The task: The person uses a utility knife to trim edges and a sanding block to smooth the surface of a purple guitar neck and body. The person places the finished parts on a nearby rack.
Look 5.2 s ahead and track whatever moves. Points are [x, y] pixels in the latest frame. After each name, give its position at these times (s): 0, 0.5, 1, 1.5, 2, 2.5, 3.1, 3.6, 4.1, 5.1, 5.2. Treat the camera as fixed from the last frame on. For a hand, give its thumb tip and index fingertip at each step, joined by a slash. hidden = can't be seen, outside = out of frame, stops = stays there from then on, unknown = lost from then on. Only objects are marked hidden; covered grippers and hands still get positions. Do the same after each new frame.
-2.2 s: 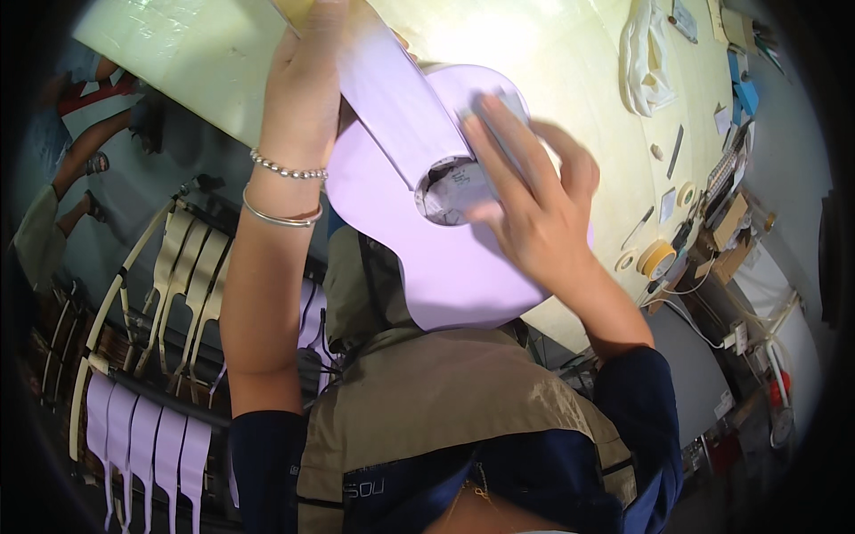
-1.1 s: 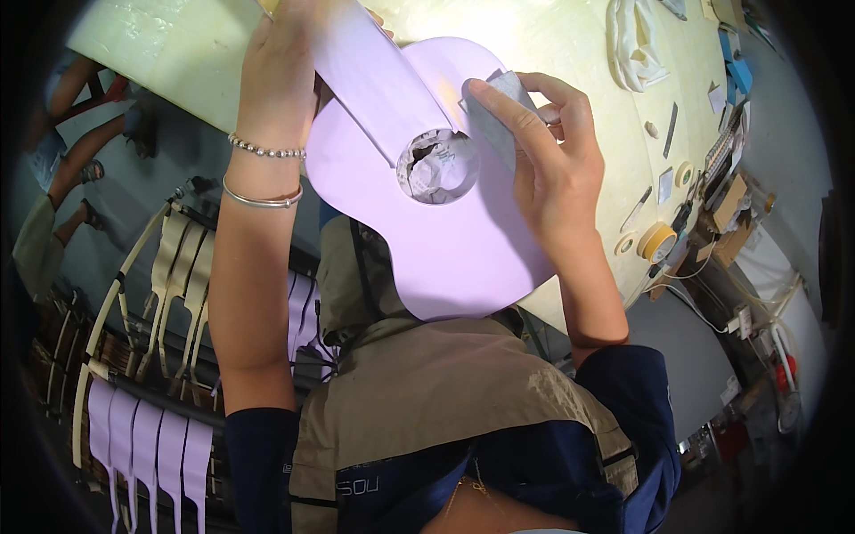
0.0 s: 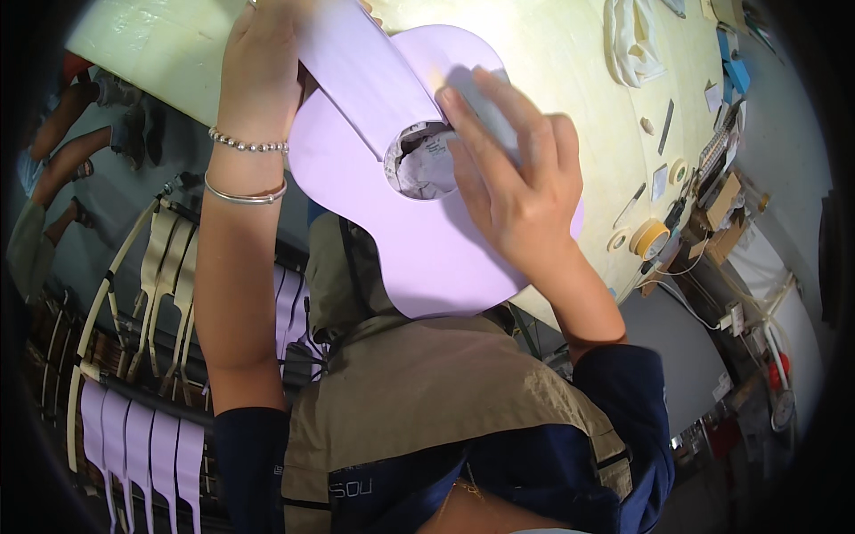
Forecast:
purple guitar: [414, 184] [416, 184] [418, 188] [416, 168] [408, 153] [638, 263] [603, 220] [672, 251] [724, 485] hidden hidden
gray sanding block: [484, 113] [485, 106] [461, 67] [556, 30] [634, 14] [689, 11] [689, 11] [689, 11] [689, 11] hidden hidden
metal utility knife blade: [628, 206] [628, 206] [628, 206] [628, 206] [628, 206] [628, 206] [628, 206] [628, 206] [637, 198] [703, 478] [702, 478]
right hand: [479, 151]/[459, 104] [474, 150]/[458, 94] [424, 136]/[429, 60] [531, 11]/outside [444, 124]/[473, 34] [555, 258]/[586, 171] [493, 192]/[521, 159] [489, 187]/[506, 170] [615, 189]/[618, 191] [653, 396]/[701, 418] [648, 396]/[701, 414]

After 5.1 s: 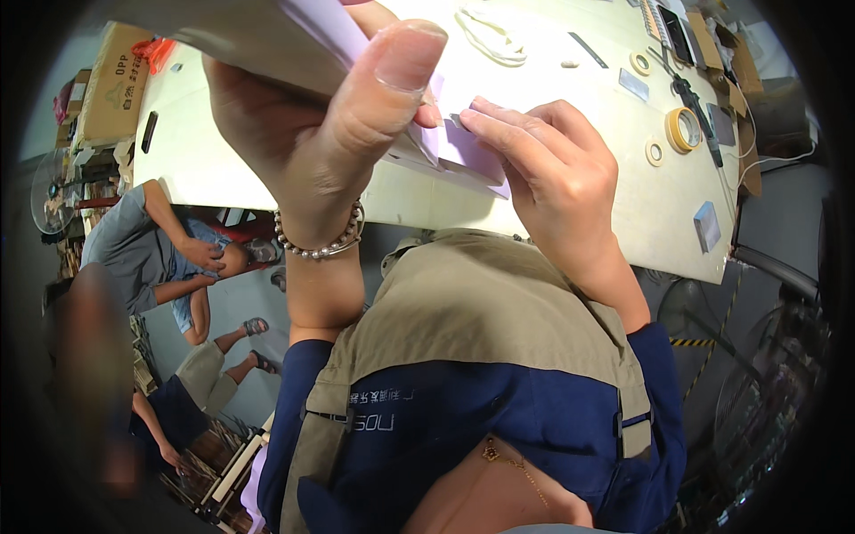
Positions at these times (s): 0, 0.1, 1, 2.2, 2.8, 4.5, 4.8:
purple guitar: [421, 113] [420, 111] [417, 134] [438, 141] [434, 141] [423, 144] [425, 142]
metal utility knife blade: [458, 121] [455, 123] [444, 133] [457, 126] [452, 134] [451, 138] [455, 126]
left hand: [368, 51]/outside [361, 49]/outside [369, 49]/outside [387, 51]/outside [397, 37]/outside [405, 30]/outside [412, 27]/outside
right hand: [505, 150]/[484, 120] [499, 152]/[481, 120] [485, 150]/[476, 126] [490, 146]/[479, 118] [488, 153]/[481, 130] [494, 149]/[482, 125] [494, 149]/[484, 125]

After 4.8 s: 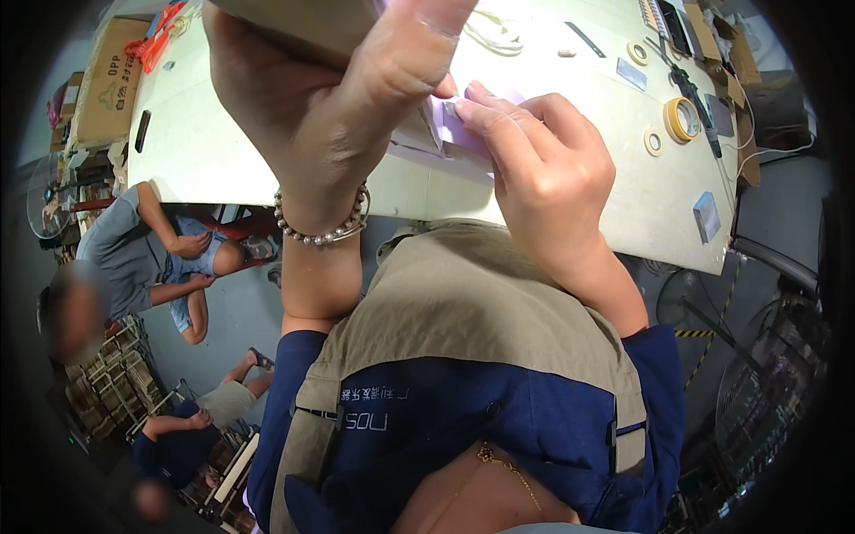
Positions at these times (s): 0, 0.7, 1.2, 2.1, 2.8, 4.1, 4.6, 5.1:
purple guitar: [425, 117] [435, 117] [431, 121] [406, 13] outside [329, 11] [334, 10] [327, 66]
metal utility knife blade: [453, 108] [455, 105] [458, 107] [589, 72] [511, 46] [385, 51] [392, 65] [430, 72]
small white putty stick: [566, 52] [566, 52] [566, 52] [566, 52] outside [218, 34] [228, 47] [215, 148]
left hand: outside outside outside outside [442, 28]/outside [370, 69]/[358, 48] [383, 85]/[364, 55] [206, 232]/[284, 140]
right hand: [493, 134]/[482, 109] [490, 133]/[484, 107] [492, 137]/[487, 112] [571, 74]/[579, 68] [513, 38]/[505, 5] [400, 49]/[415, 62] [399, 69]/[414, 86] [453, 90]/[438, 62]

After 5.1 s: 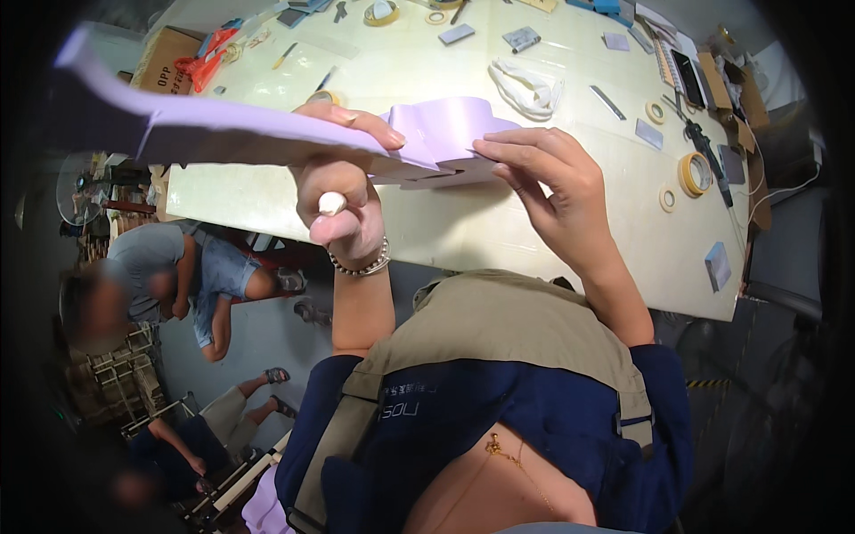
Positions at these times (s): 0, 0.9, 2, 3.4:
purple guitar: [407, 144] [425, 138] [436, 137] [437, 141]
metal utility knife blade: [481, 151] [457, 155] [463, 152] [468, 158]
small white putty stick: [331, 203] [375, 228] [385, 214] [395, 207]
left hand: [305, 263]/[362, 196] [361, 282]/[372, 213] [368, 256]/[403, 195] [379, 247]/[415, 187]
right hand: [497, 166]/[488, 144] [487, 170]/[471, 146] [497, 162]/[476, 144] [507, 166]/[482, 146]

